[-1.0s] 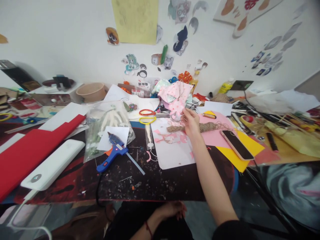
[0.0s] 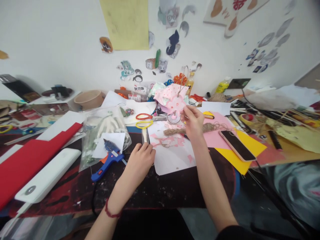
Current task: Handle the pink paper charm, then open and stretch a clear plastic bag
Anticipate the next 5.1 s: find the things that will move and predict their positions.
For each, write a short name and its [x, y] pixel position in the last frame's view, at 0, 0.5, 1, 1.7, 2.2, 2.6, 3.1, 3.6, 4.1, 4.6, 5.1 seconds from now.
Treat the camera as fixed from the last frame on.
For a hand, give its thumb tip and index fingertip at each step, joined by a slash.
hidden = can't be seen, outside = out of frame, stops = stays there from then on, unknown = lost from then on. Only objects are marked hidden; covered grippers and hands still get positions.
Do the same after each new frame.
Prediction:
pink paper flower charm with twine loop: [176, 105] [179, 54] hidden [159, 37] [158, 43] [155, 48] [154, 50] [160, 51] [163, 45] [166, 48] [179, 45]
clear plastic bag with white tassel: [145, 135] [154, 137] [168, 139] [161, 122] [163, 107] [160, 104] [155, 115] [160, 115] [159, 106] [160, 113] [161, 114]
left hand: [147, 154]/[151, 155] [154, 144]/[152, 148] [172, 88]/[168, 95] [159, 78]/[162, 82] [169, 76]/[165, 69] [170, 72]/[166, 67] [162, 74]/[157, 69] [167, 78]/[163, 71] [169, 80]/[165, 72] [171, 79]/[166, 72] [161, 77]/[160, 70]
right hand: [184, 107]/[184, 107] [193, 64]/[193, 69] [197, 39]/[195, 48] [180, 50]/[179, 55] [180, 50]/[179, 58] [176, 53]/[176, 60] [168, 64]/[171, 65] [166, 67]/[168, 72] [169, 60]/[173, 72] [164, 71]/[169, 74] [173, 63]/[177, 74]

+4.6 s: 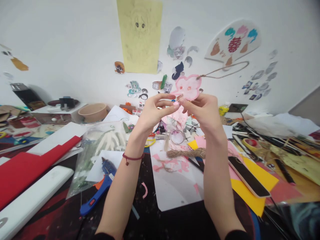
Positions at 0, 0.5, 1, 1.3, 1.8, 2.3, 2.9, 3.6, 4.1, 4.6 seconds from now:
pink paper flower charm with twine loop: [188, 87] [201, 85] [175, 109] [170, 124] [162, 143] stops
clear plastic bag with white tassel: [167, 135] [168, 136] [165, 128] [166, 128] [166, 125] [155, 122] [159, 117] [162, 120] [174, 99] [190, 96]
left hand: [182, 107]/[177, 99] [173, 103]/[171, 96] [171, 93]/[171, 84] [172, 89]/[171, 76] [168, 87]/[165, 70] [145, 81]/[138, 64] [129, 79]/[125, 65] [150, 87]/[147, 77] [163, 97]/[161, 102] [179, 107]/[171, 116]
right hand: [178, 100]/[180, 101] [186, 93]/[188, 102] [170, 117]/[174, 120] [166, 139]/[170, 139] [164, 134]/[167, 136] [157, 136]/[155, 134] [169, 136]/[179, 135] [164, 127]/[168, 130] [173, 108]/[174, 112] [188, 92]/[184, 94]

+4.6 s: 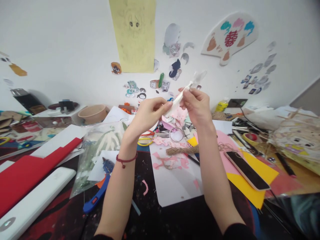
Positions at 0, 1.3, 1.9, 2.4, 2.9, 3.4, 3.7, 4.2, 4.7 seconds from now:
clear plastic bag with white tassel: [184, 93] [194, 88] [193, 88] [191, 90] [196, 91] [199, 91] [200, 91] [195, 92] [199, 92]
left hand: [174, 105]/[167, 114] [171, 98]/[172, 96] [170, 101]/[169, 101] [163, 98]/[162, 98] [182, 114]/[175, 118] [176, 116]/[175, 114] [175, 116]/[170, 124] [179, 113]/[174, 121] [166, 130]/[167, 128]
right hand: [182, 89]/[179, 91] [200, 79]/[196, 90] [199, 78]/[194, 87] [212, 76]/[207, 86] [204, 79]/[201, 90] [203, 81]/[203, 91] [205, 81]/[205, 90] [194, 85]/[196, 92] [202, 82]/[204, 90]

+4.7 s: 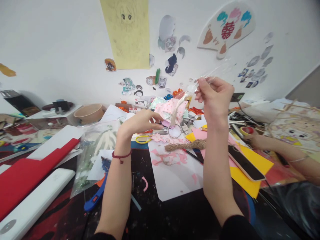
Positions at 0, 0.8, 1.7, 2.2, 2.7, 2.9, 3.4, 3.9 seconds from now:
left hand: [163, 126]/[164, 124] [163, 118]/[164, 118] [160, 109]/[161, 114] [163, 110]/[164, 114] [167, 114]/[166, 120] [165, 119]/[165, 124] [171, 113]/[169, 115] [167, 116]/[166, 122]
right hand: [198, 76]/[200, 84] [199, 76]/[201, 83] [206, 74]/[206, 82] [205, 73]/[203, 83] stops

